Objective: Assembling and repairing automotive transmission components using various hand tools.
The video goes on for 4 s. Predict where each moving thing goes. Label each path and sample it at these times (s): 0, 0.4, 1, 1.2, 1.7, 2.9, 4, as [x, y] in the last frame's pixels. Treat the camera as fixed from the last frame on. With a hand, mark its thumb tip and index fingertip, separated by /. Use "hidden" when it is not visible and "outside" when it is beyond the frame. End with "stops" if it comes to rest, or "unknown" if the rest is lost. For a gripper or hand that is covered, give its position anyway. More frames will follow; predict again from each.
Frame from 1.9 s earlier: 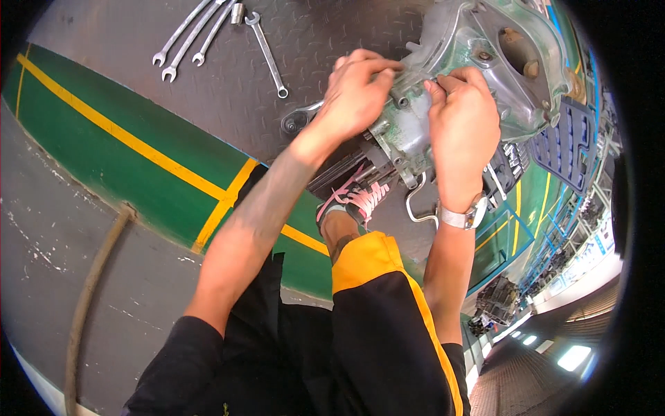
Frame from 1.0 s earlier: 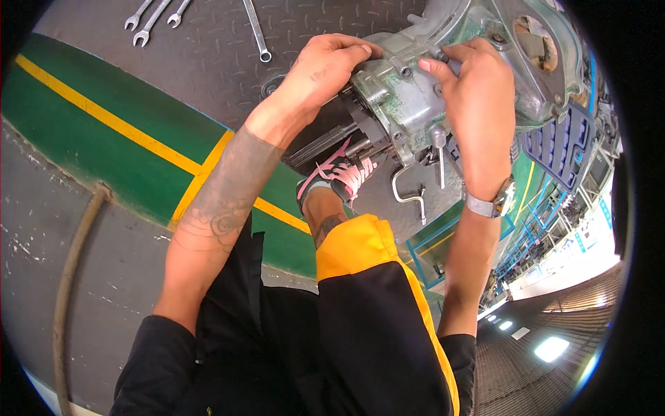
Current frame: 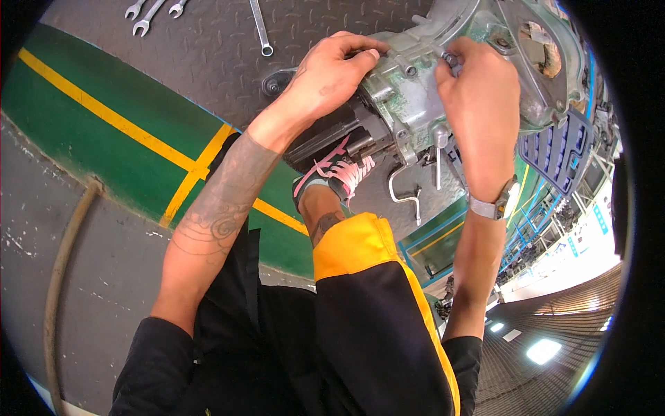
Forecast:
chrome crank speed handle: [401, 199] [401, 199] [401, 199] [401, 199] [401, 199] [367, 185] [472, 320]
long steel bolt: [450, 59] [460, 67] [424, 80] [411, 73] [406, 71] hidden hidden
left hand: [371, 54]/[378, 50] [370, 53]/[378, 50] [375, 58]/[379, 51] [376, 57]/[379, 51] [379, 61]/[379, 47] [391, 68]/[416, 64] [498, 204]/[468, 173]
right hand: [446, 59]/[457, 50] [462, 78]/[474, 73] [436, 93]/[445, 87] [410, 82]/[425, 79] [427, 84]/[427, 74] [410, 228]/[409, 221] [507, 371]/[510, 370]

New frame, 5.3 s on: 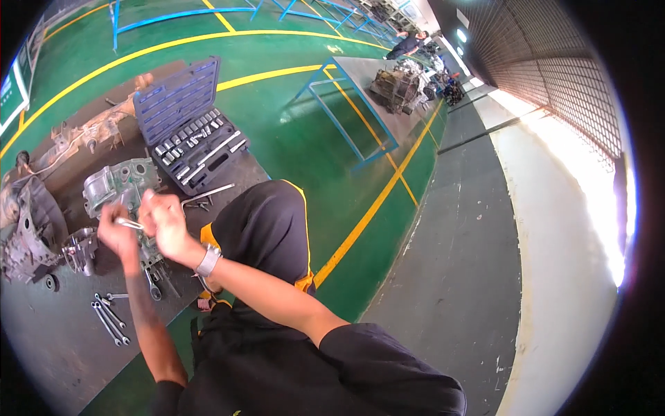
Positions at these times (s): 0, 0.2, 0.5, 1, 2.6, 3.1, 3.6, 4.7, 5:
chrome crank speed handle: [129, 224] [162, 230] [172, 223] [149, 212] [175, 223] [168, 225] [154, 208] [183, 242] [183, 231]
left hand: [132, 214]/[128, 219] [163, 215]/[149, 213] [169, 211]/[166, 212] [155, 193]/[154, 197] [178, 253]/[176, 244] [172, 230]/[157, 212] [168, 212]/[151, 218] [178, 238]/[175, 245] [179, 225]/[176, 230]
right hand: [148, 189]/[153, 222] [160, 174]/[161, 180] [150, 156]/[157, 190] [165, 195]/[176, 217] [169, 170]/[177, 191] [137, 177]/[146, 200] [139, 178]/[152, 200] [141, 191]/[157, 220] [129, 208]/[153, 225]

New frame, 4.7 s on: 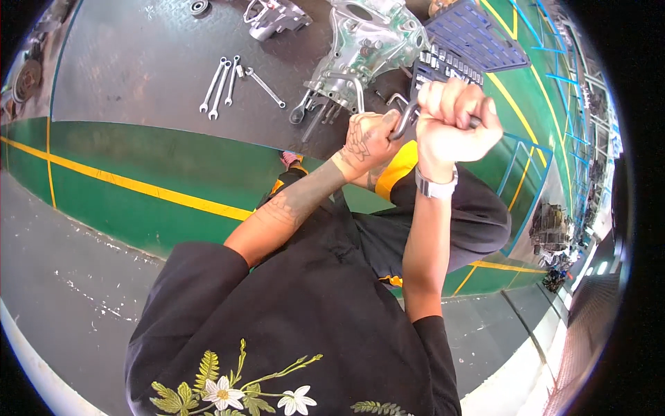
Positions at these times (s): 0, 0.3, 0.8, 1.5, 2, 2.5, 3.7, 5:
greenish metal transmission case: [364, 47] [364, 47] [364, 47] [364, 47] [364, 47] [352, 40] [372, 31] [383, 17]
chrome crank speed handle: [393, 130] [401, 124] [397, 113] hidden hidden [503, 140] [420, 158] hidden
left hand: [406, 128]/[397, 129] [414, 120]/[407, 119] [411, 118]/[396, 121] [425, 54]/[396, 84] [399, 49]/[378, 56] [290, 108]/[282, 106] [357, 55]/[355, 54] [269, 36]/[250, 24]
right hand: [502, 101]/[468, 124] [485, 93]/[460, 120] [474, 74]/[453, 100] [435, 90]/[416, 52] [337, 87]/[326, 87] [561, 152]/[541, 161] [376, 139]/[379, 143] [410, 209]/[406, 209]

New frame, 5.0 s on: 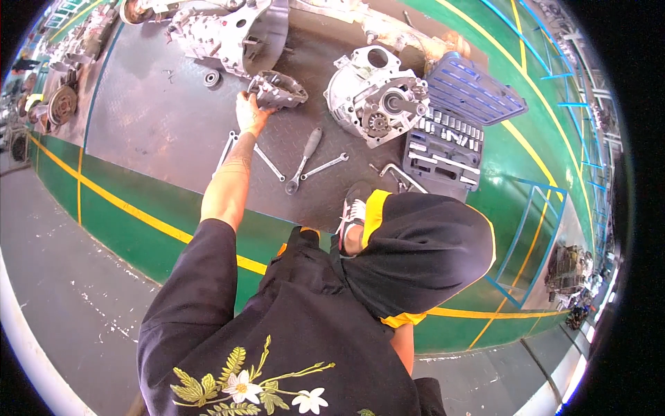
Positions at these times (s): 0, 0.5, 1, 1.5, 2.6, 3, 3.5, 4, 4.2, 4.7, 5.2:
silver extension housing: [277, 92] [279, 98] [453, 177] [411, 112] [417, 113] [423, 107] [418, 120] [406, 114] [407, 111] [409, 105] [455, 86]
left hand: [274, 110]/[258, 97] [264, 98]/[268, 107] [417, 152]/[434, 152] [362, 105]/[377, 111] [364, 159]/[356, 122] [384, 136]/[376, 110] [391, 140]/[378, 103] [389, 137]/[381, 94] [386, 133]/[380, 97] [376, 127]/[367, 108] [410, 179]/[389, 110]
right hand: [408, 274]/[405, 274] [469, 308]/[475, 301] [427, 193]/[486, 182] [381, 135]/[425, 110] [404, 137]/[424, 117] [412, 136]/[438, 112] [395, 123]/[444, 102] [396, 112]/[437, 90] [390, 118]/[426, 94] [393, 129]/[422, 104] [486, 172]/[515, 155]

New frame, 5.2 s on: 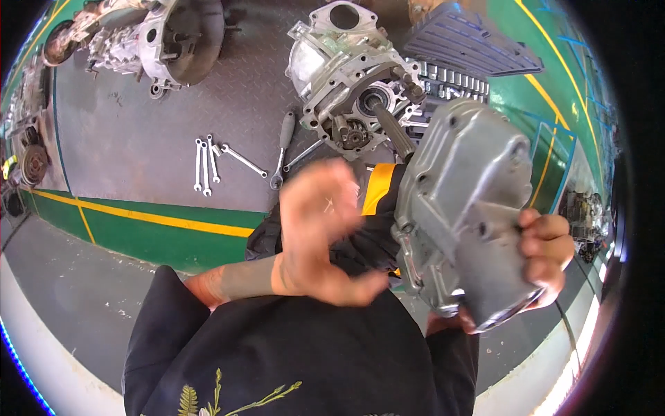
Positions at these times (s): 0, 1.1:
silver extension housing: [468, 213] [387, 139]
left hand: [385, 265]/[352, 203] [374, 160]/[318, 82]
right hand: [477, 292]/[525, 270] [411, 141]/[461, 100]

